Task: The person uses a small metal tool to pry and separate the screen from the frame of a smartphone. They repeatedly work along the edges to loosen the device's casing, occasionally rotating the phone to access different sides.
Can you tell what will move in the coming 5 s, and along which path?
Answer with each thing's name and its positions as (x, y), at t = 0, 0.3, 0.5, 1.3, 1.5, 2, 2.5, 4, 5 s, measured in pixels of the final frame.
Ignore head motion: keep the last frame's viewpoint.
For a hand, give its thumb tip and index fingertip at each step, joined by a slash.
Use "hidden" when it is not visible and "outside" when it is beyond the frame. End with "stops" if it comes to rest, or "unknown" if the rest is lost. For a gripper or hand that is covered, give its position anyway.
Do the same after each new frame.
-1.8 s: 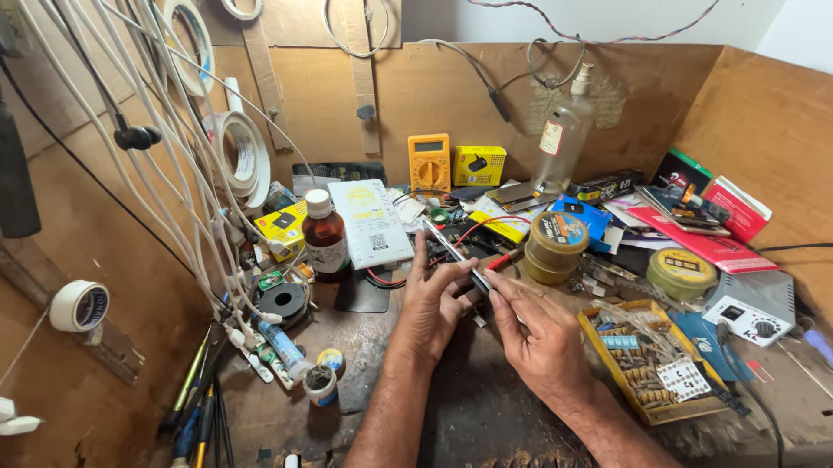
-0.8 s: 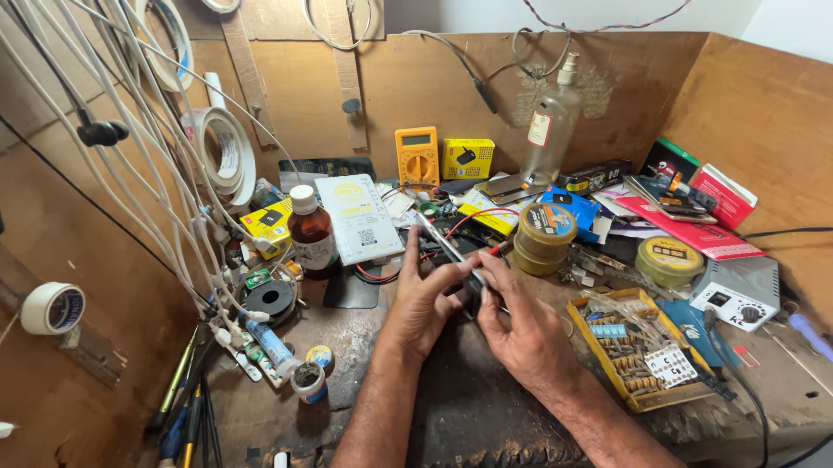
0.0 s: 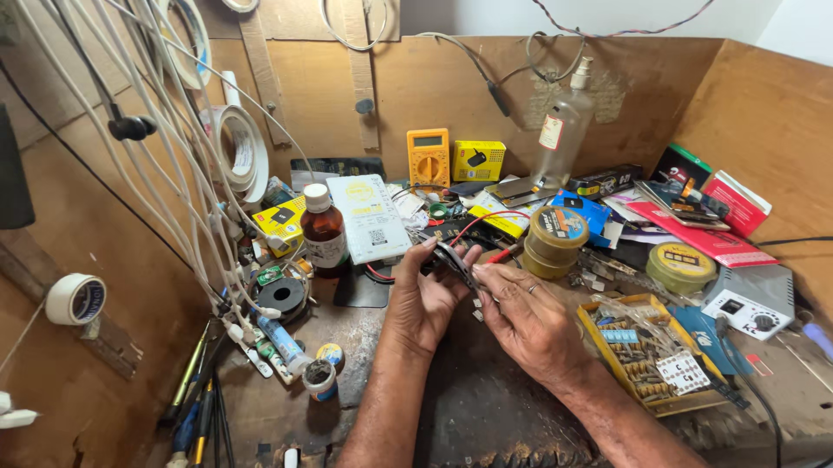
silver phone back cover: (458, 263) (460, 266) (459, 262) (449, 247) (453, 247) (456, 261) (452, 267) stops
left hand: (427, 244)/(440, 244) (430, 243)/(442, 242) (432, 246)/(442, 243) (439, 247)/(440, 227) (452, 257)/(438, 217) (435, 250)/(443, 234) (451, 250)/(422, 225) (444, 246)/(432, 223) (460, 245)/(440, 231)
right hand: (484, 294)/(480, 266) (483, 295)/(475, 263) (486, 294)/(476, 261) (514, 269)/(504, 267) (513, 271)/(495, 278) (500, 285)/(488, 270) (489, 288)/(475, 274) (473, 289)/(460, 275) (484, 281)/(475, 268)

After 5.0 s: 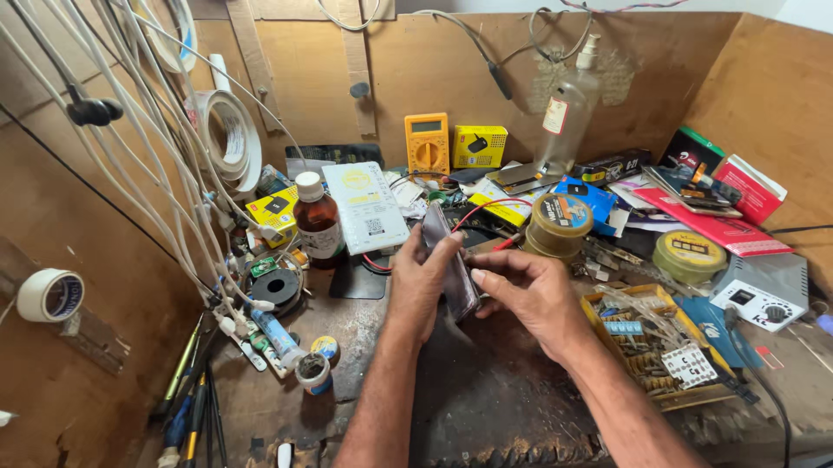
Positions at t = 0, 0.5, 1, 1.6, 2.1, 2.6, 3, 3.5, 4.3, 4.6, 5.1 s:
small metal pry tool with blue band: hidden (510, 292) (478, 243) (463, 248) (460, 254) (456, 256) (459, 255) (465, 264) (471, 269) (470, 268) (464, 259)
left hand: (457, 237)/(438, 222) (441, 238)/(410, 215) (425, 227)/(416, 211) stops
right hand: (483, 274)/(473, 260) (509, 302)/(525, 283) (482, 253)/(479, 240) (460, 249)/(457, 236) (460, 254)/(463, 242) (453, 252)/(457, 249) (459, 251)/(459, 241) (458, 259)/(454, 253) (462, 256)/(461, 256) (460, 254)/(457, 253) (450, 258)/(449, 248)

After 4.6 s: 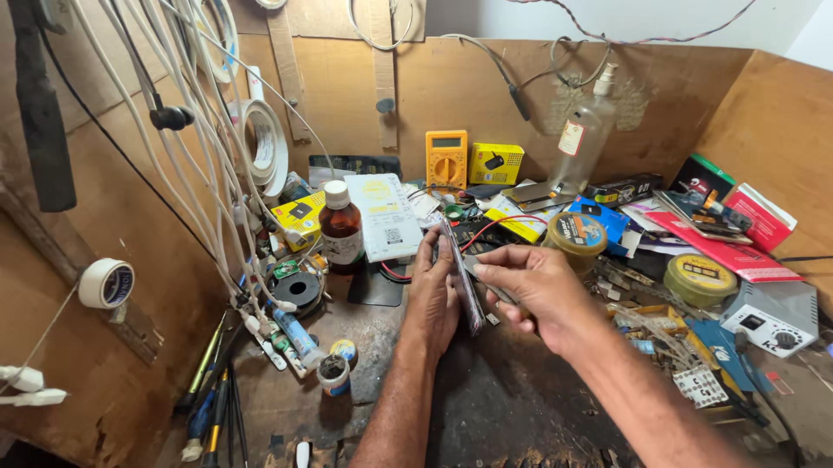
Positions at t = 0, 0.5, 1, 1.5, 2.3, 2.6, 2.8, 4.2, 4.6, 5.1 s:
smartphone body with black interior: (463, 277) (466, 279) (468, 282) (472, 282) (474, 283) (476, 284) (480, 289) stops
silver phone back cover: (461, 277) (463, 279) (465, 285) (469, 284) (472, 286) (473, 286) (478, 292) stops
small metal pry tool with blue band: (491, 282) (485, 274) (479, 265) (501, 261) (475, 239) (474, 238) (472, 240) (489, 242) (486, 232) (528, 303)
left hand: (441, 239)/(445, 226) (443, 241)/(444, 227) (464, 256)/(450, 224) (474, 260)/(451, 224) (478, 264)/(459, 223) (481, 266)/(458, 223) (485, 270)/(463, 228) (493, 269)/(466, 229) (489, 271)/(466, 228) (498, 270)/(464, 228)
right hand: (482, 268)/(478, 268) (472, 271)/(471, 262) (481, 271)/(480, 265) (499, 259)/(495, 254) (474, 238)/(474, 238) (475, 238)/(475, 237) (470, 237)/(468, 239) (486, 236)/(486, 238) (485, 236)/(488, 223) (527, 300)/(537, 294)

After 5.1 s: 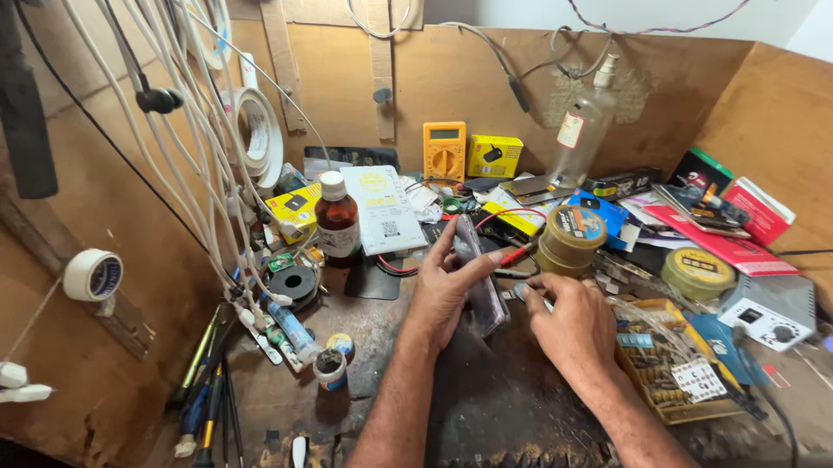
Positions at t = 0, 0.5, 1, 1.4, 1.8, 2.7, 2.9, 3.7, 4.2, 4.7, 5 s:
smartphone body with black interior: (482, 278) (484, 280) (485, 279) (485, 279) (486, 279) (472, 280) (469, 283) (466, 282) (465, 283) (465, 284) (447, 278)
silver phone back cover: (479, 281) (480, 280) (480, 278) (480, 279) (479, 279) (473, 277) (469, 280) (473, 277) (477, 258) (501, 248) (502, 250)
left hand: (495, 260)/(460, 218) (499, 258)/(453, 220) (498, 257)/(453, 222) (498, 257)/(457, 219) (495, 257)/(457, 218) (417, 242)/(467, 231) (419, 244)/(448, 229) (426, 243)/(450, 223) (422, 244)/(452, 226) (413, 244)/(466, 238) (391, 243)/(432, 239)
right hand: (524, 290)/(534, 284) (512, 293)/(499, 283) (512, 297)/(500, 293) (511, 299)/(504, 294) (510, 296)/(507, 288) (522, 293)/(501, 296) (520, 291)/(521, 277) (475, 318)/(489, 270) (491, 291)/(498, 265) (510, 284)/(525, 268) (497, 280)/(526, 251)

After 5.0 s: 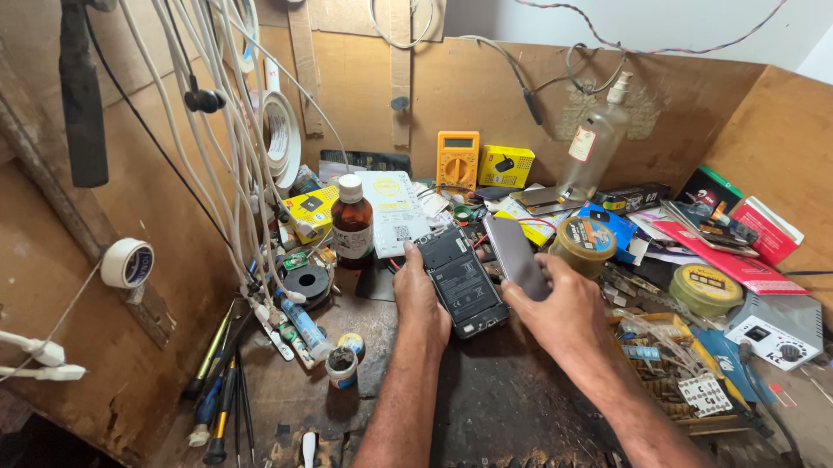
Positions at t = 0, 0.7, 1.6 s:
smartphone body with black interior: (459, 282) (460, 286) (463, 322)
left hand: (406, 245)/(446, 243) (445, 246)/(447, 244) (438, 284)/(420, 263)
right hand: (509, 286)/(538, 259) (517, 288)/(531, 272) (583, 312)/(588, 303)

